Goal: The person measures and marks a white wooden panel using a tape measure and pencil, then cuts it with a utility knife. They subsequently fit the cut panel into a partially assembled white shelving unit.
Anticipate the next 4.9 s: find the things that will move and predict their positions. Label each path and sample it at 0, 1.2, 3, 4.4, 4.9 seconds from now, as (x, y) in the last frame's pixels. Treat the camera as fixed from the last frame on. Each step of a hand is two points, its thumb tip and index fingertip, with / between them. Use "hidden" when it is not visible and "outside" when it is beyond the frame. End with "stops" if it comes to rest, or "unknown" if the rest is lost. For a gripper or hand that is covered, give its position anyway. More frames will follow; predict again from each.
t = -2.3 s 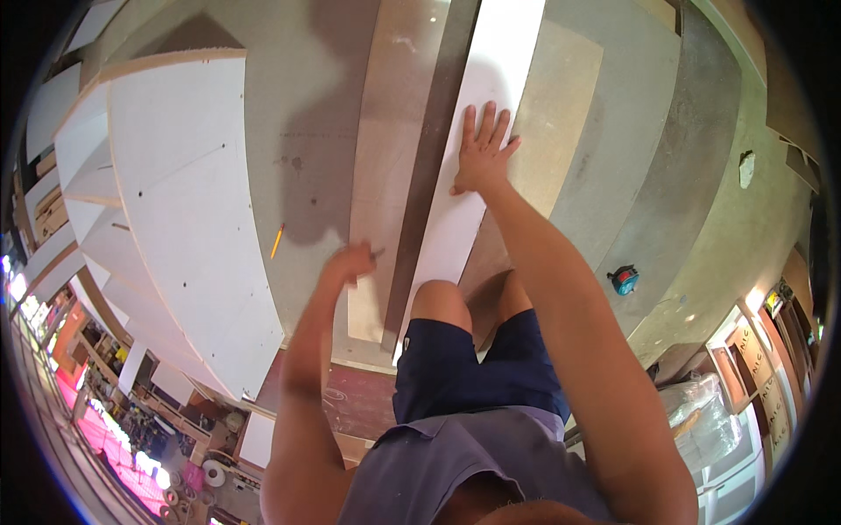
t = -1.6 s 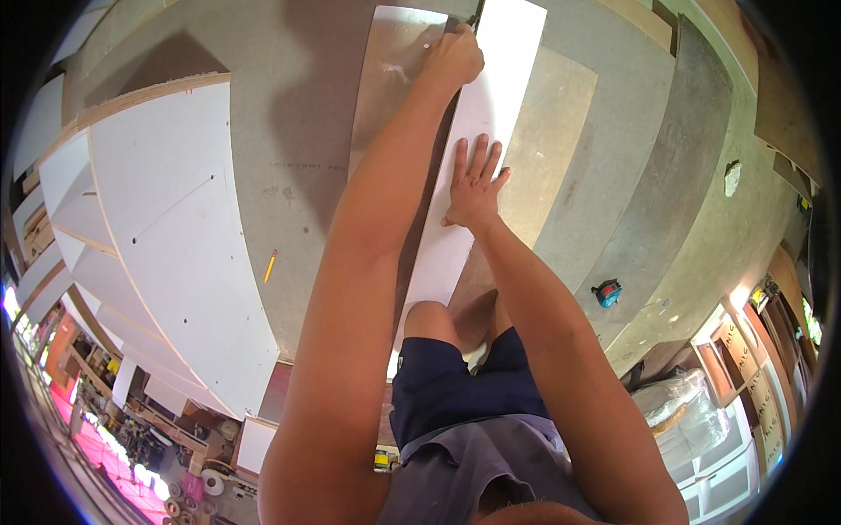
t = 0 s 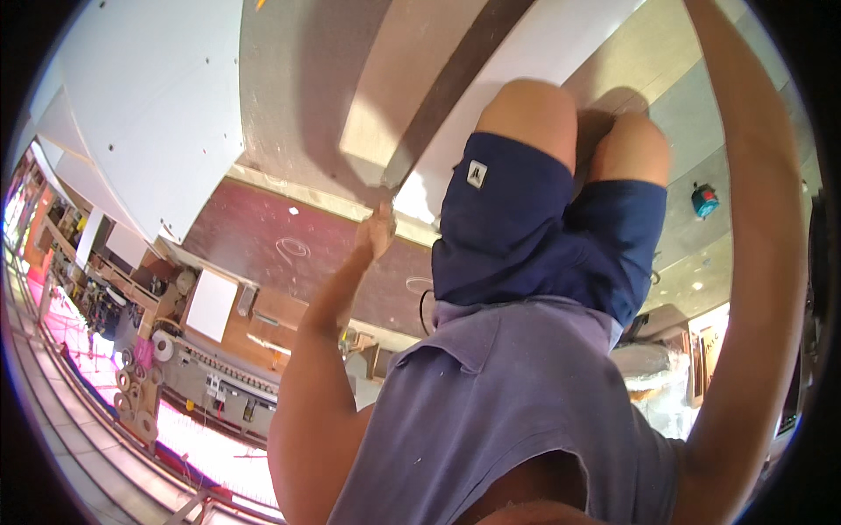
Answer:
yellow and black utility knife: (388, 199) hidden outside hidden hidden

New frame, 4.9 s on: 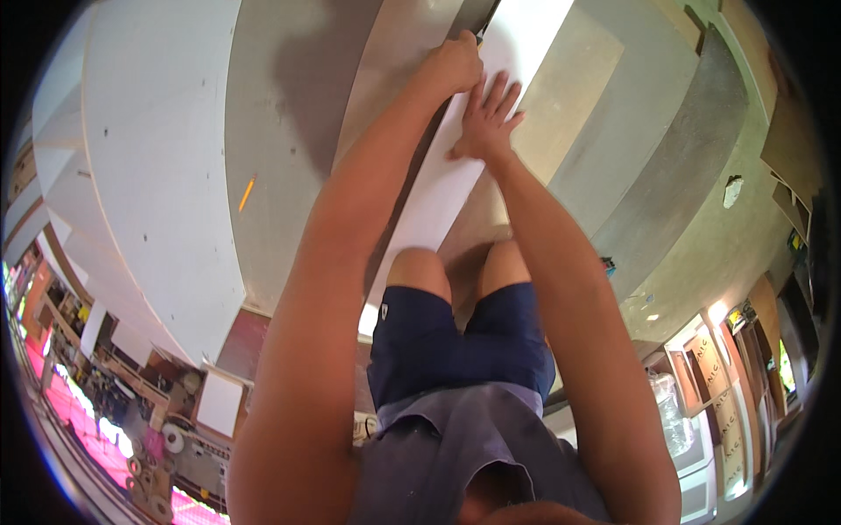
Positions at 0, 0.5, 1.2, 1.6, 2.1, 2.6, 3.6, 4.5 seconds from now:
yellow and black utility knife: (477, 38) (383, 262) (320, 269) (316, 230) stops
narrow white laminate strip with brown back: (418, 160) (418, 160) (418, 160) (418, 160) (378, 102) (332, 87) (225, 275) (201, 279)
left hand: (471, 54)/(458, 41) (382, 272)/(376, 266) (328, 273)/(314, 262) (394, 194)/(379, 185) (361, 231)/(335, 211) (288, 291)/(289, 276) (177, 332)/(176, 321) (154, 322)/(149, 310)
right hand: (449, 155)/(485, 74) (444, 109)/(505, 41) (468, 127)/(496, 52) (454, 142)/(488, 62) (460, 141)/(490, 82) (511, 254)/(526, 232) (300, 383)/(289, 357) (258, 371)/(256, 334)

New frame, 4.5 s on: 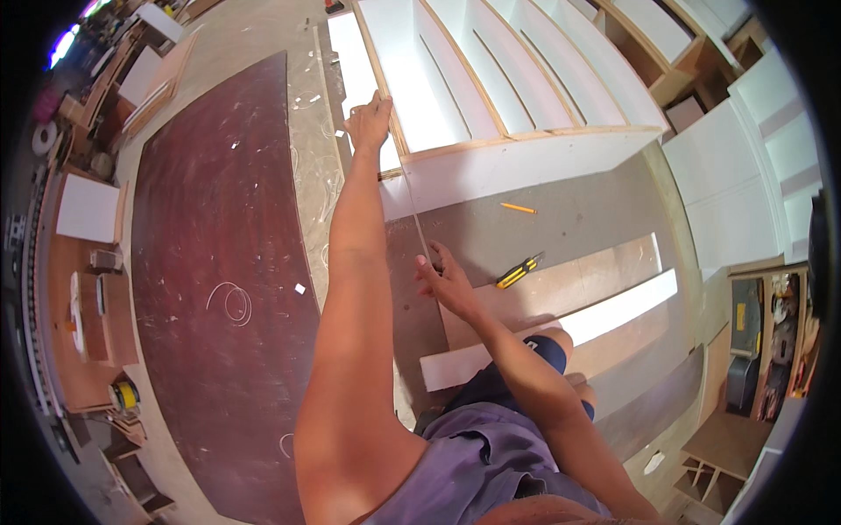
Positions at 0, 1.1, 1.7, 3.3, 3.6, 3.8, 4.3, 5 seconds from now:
long white wooden board: (572, 328) (572, 328) (572, 328) (572, 328) (572, 328) (565, 318) (567, 309) (578, 285)
narrow white laminate strip with brown back: (401, 164) (373, 162) (376, 175) (566, 235) stops
left hand: (390, 99)/(377, 92) (380, 112)/(376, 102) (391, 119)/(367, 76) outside (674, 477)/(729, 425) (551, 357)/(537, 320) (472, 366)/(482, 327) (469, 375)/(482, 337)
right hand: (419, 257)/(432, 245) (549, 448)/(547, 446) (569, 438)/(555, 432) (721, 466)/(758, 418) unknown

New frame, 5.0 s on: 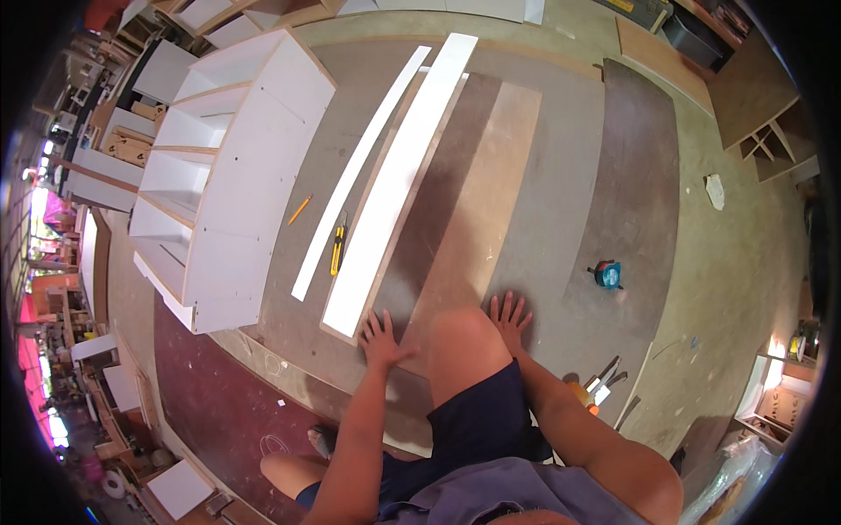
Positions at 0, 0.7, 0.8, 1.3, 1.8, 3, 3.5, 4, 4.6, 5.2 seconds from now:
wide white laminate strip with brown back: (436, 203) (370, 294) (315, 306) (191, 388) (154, 394) (158, 284) (160, 281) (166, 283) (172, 286) (170, 279)
left hand: (412, 346)/(384, 313) (346, 366)/(345, 359) (285, 357)/(283, 349) (123, 414)/(117, 407) (144, 425)/(157, 421) (160, 280)/(165, 281) (153, 266)/(157, 268) (153, 264)/(160, 269) (161, 300)/(162, 286) (160, 291)/(163, 284)
right hand: (483, 324)/(495, 298) (480, 295)/(501, 263) (452, 265)/(473, 220) (213, 363)/(207, 342) (165, 404)/(169, 394) (204, 338)/(217, 342) (212, 323)/(220, 326) (208, 319)/(215, 324) (162, 415)/(173, 410) (170, 303)/(167, 269)

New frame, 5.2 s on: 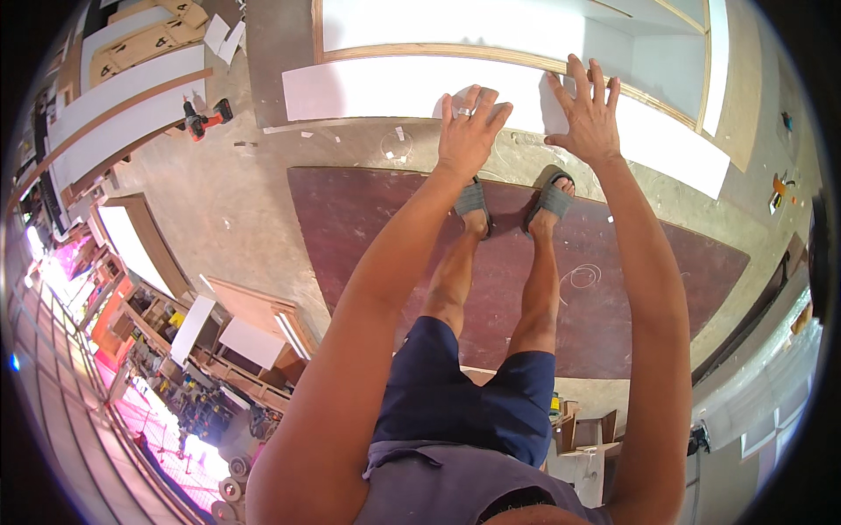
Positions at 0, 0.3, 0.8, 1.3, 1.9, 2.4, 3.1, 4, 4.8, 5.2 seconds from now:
wide white laminate strip with brown back: (519, 96) (513, 96) (515, 96) (516, 88) (513, 78) (523, 85) (568, 86) (645, 377) (494, 80) (496, 76)
left hand: (488, 127)/(506, 108) (488, 125)/(487, 89) (490, 129)/(476, 88) (493, 115)/(475, 74) (499, 113)/(497, 79) (491, 110)/(490, 71) (462, 102)/(504, 77) (368, 366)/(357, 279) (426, 90)/(433, 84) (404, 92)/(415, 95)
right hand: (553, 138)/(551, 74) (555, 135)/(553, 78) (556, 141)/(551, 84) (557, 129)/(560, 75) (560, 131)/(562, 74) (542, 127)/(559, 68) (535, 159)/(569, 147) (587, 517)/outside (555, 136)/(559, 122) (572, 123)/(571, 106)

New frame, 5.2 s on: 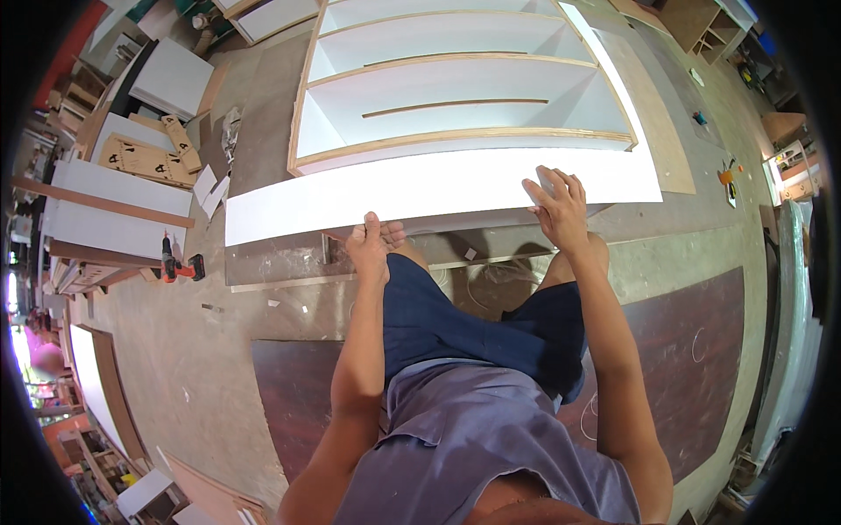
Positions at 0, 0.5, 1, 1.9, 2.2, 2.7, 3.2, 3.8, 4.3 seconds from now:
wide white laminate strip with brown back: (453, 182) (463, 184) (466, 185) (429, 182) (430, 181) (369, 26) (556, 109) (460, 187) (467, 180)
left hand: (369, 211)/(380, 219) (418, 226)/(405, 235) (445, 223)/(440, 184) (434, 222)/(424, 232) (392, 202)/(398, 208) (274, 113)/(314, 101) (520, 144)/(472, 71) (389, 191)/(375, 163) (403, 216)/(408, 181)
right hand: (535, 206)/(527, 182) (492, 214)/(496, 177) (498, 215)/(500, 173) (528, 199)/(501, 161) (528, 190)/(501, 159) (623, 127)/(654, 59) (683, 39)/(671, 21) (550, 189)/(543, 192) (562, 171)/(556, 188)

